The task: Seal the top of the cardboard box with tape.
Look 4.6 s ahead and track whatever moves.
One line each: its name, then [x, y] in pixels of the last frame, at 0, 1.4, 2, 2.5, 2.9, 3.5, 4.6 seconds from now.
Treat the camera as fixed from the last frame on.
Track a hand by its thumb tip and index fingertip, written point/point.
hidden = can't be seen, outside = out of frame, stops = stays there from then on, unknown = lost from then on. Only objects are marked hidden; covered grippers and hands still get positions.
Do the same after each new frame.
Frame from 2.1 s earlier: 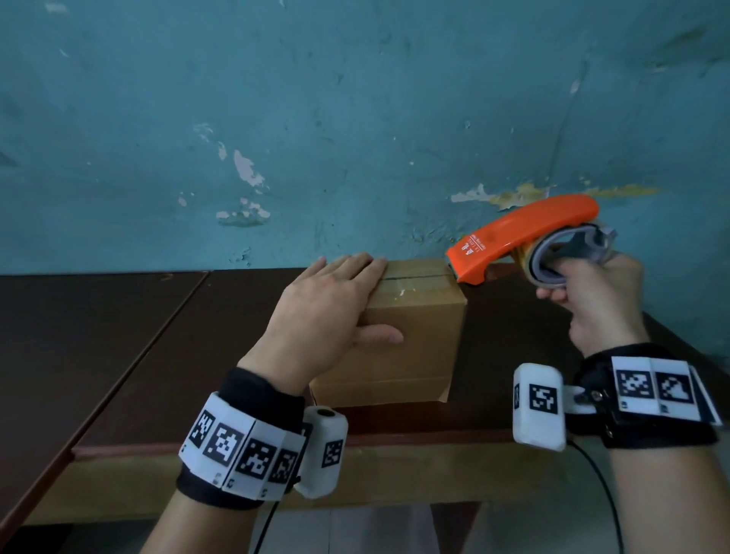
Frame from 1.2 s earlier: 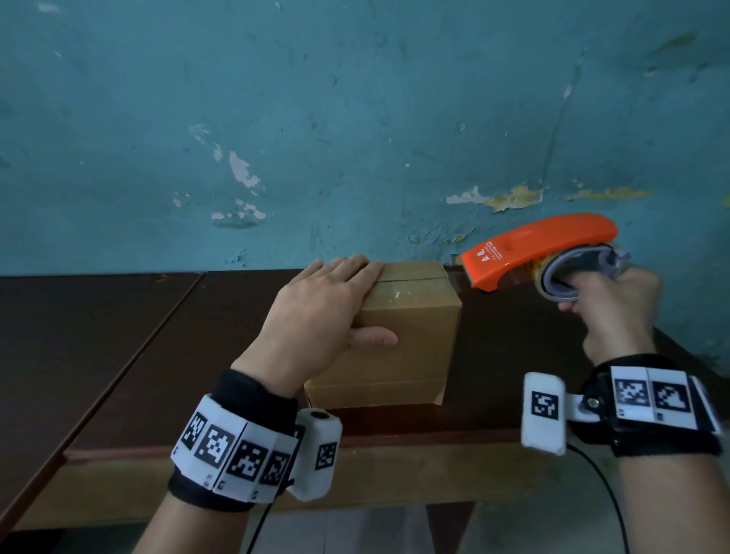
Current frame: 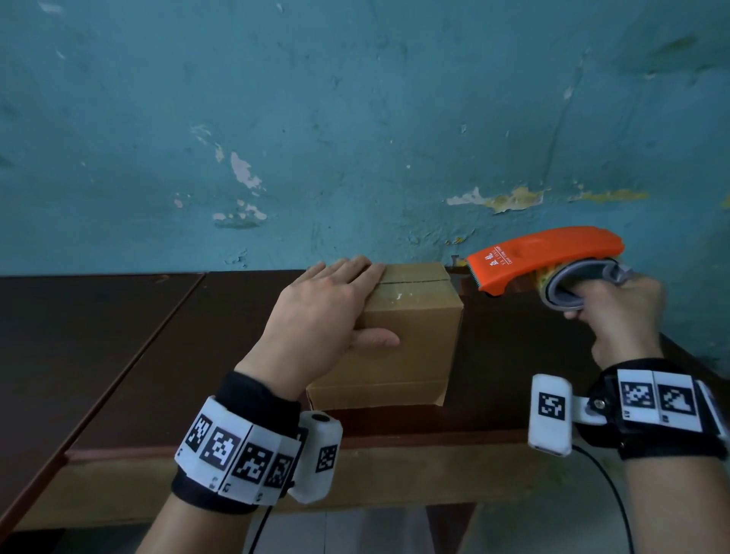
orange tape dispenser with tape roll: [553, 264] [562, 272] [555, 272] [557, 268] [555, 272] [548, 272] [535, 284]
left hand: [402, 338]/[382, 262] [405, 339]/[384, 263] [390, 279]/[391, 263] [368, 283]/[395, 238] [442, 333]/[415, 268] [442, 336]/[393, 259] [454, 324]/[422, 246]
right hand: [566, 283]/[573, 270] [579, 293]/[583, 282] [574, 294]/[578, 273] [555, 288]/[559, 278] [556, 292]/[556, 280] [550, 290]/[553, 284] [529, 300]/[539, 292]

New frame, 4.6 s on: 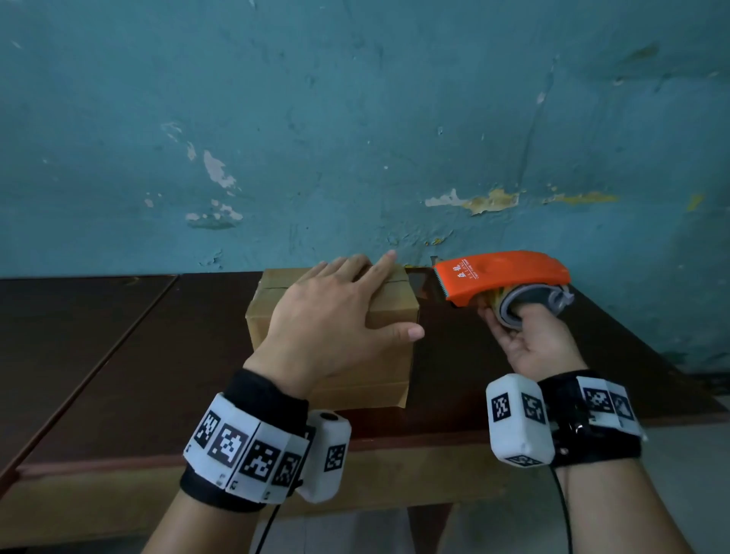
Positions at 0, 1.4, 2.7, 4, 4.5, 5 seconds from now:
orange tape dispenser with tape roll: [508, 284] [473, 298] [481, 317] [446, 268] [449, 279] [491, 291]
left hand: [424, 325]/[394, 247] [417, 332]/[388, 254] stops
right hand: [502, 301]/[511, 293] [483, 326]/[484, 305] [493, 342]/[498, 328] [429, 253]/[479, 228] [435, 262]/[465, 234] [500, 262]/[512, 256]

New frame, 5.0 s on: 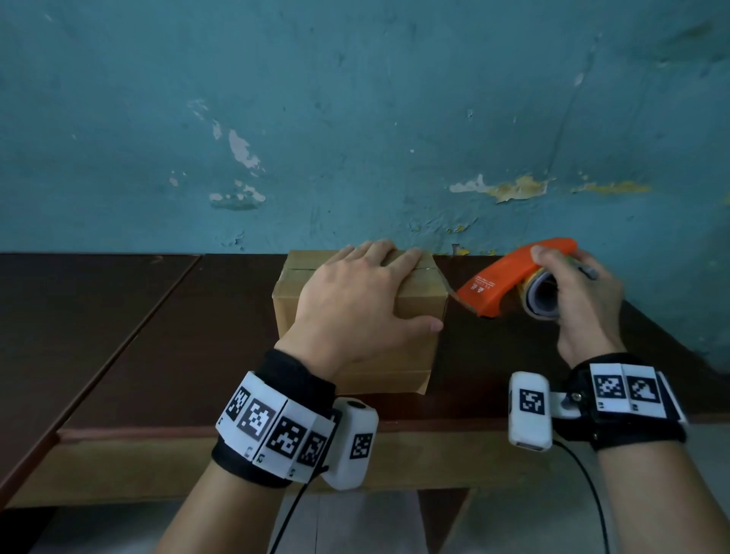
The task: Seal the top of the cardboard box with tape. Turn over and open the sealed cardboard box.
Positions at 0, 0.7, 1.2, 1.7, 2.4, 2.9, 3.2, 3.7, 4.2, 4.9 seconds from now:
brown cardboard box: [359, 323] [359, 323] [359, 323] [359, 323] [359, 323] [359, 323] [359, 323] [360, 320] [366, 320] [371, 313]
orange tape dispenser with tape roll: [526, 278] [478, 252] [477, 288] [494, 299] [518, 300] stops
left hand: [445, 316]/[422, 239] [444, 316]/[422, 238] [439, 313]/[416, 239] [441, 317]/[419, 238] [442, 316]/[420, 236] [453, 309]/[421, 228] [305, 192]/[304, 193] [265, 251]/[320, 266] [293, 296]/[309, 309] [299, 300]/[304, 335]
right hand: [535, 249]/[545, 243] [453, 253]/[494, 211] [475, 274]/[509, 248] [491, 295]/[499, 282] [447, 268]/[401, 270] [432, 297]/[404, 307] [473, 265]/[444, 267] [443, 242]/[425, 244] [452, 266]/[410, 280] [438, 306]/[423, 317]

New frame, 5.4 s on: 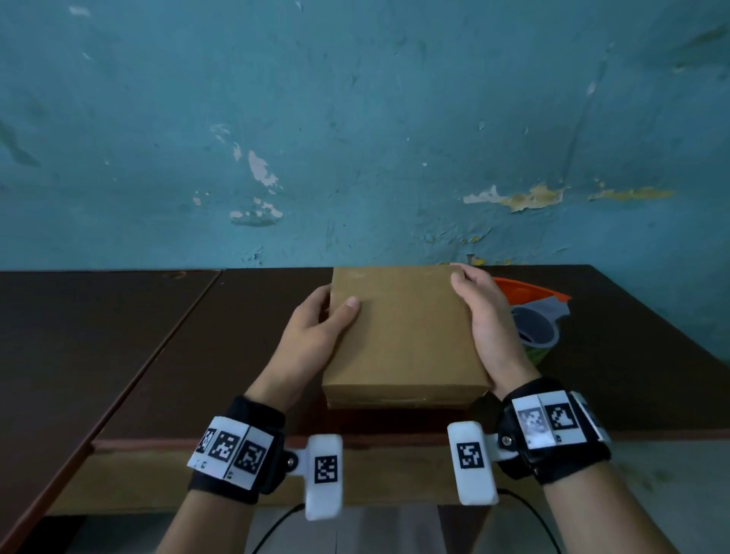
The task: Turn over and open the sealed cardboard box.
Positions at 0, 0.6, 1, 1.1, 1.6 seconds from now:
left hand: [350, 296]/[354, 291] [353, 284]/[337, 259] [339, 273]/[354, 263] [332, 266]/[354, 273] [329, 275]/[338, 283]
right hand: [457, 270]/[451, 264] [459, 274]/[453, 256] [461, 276]/[440, 267] [473, 272]/[438, 275] [463, 279]/[456, 290]

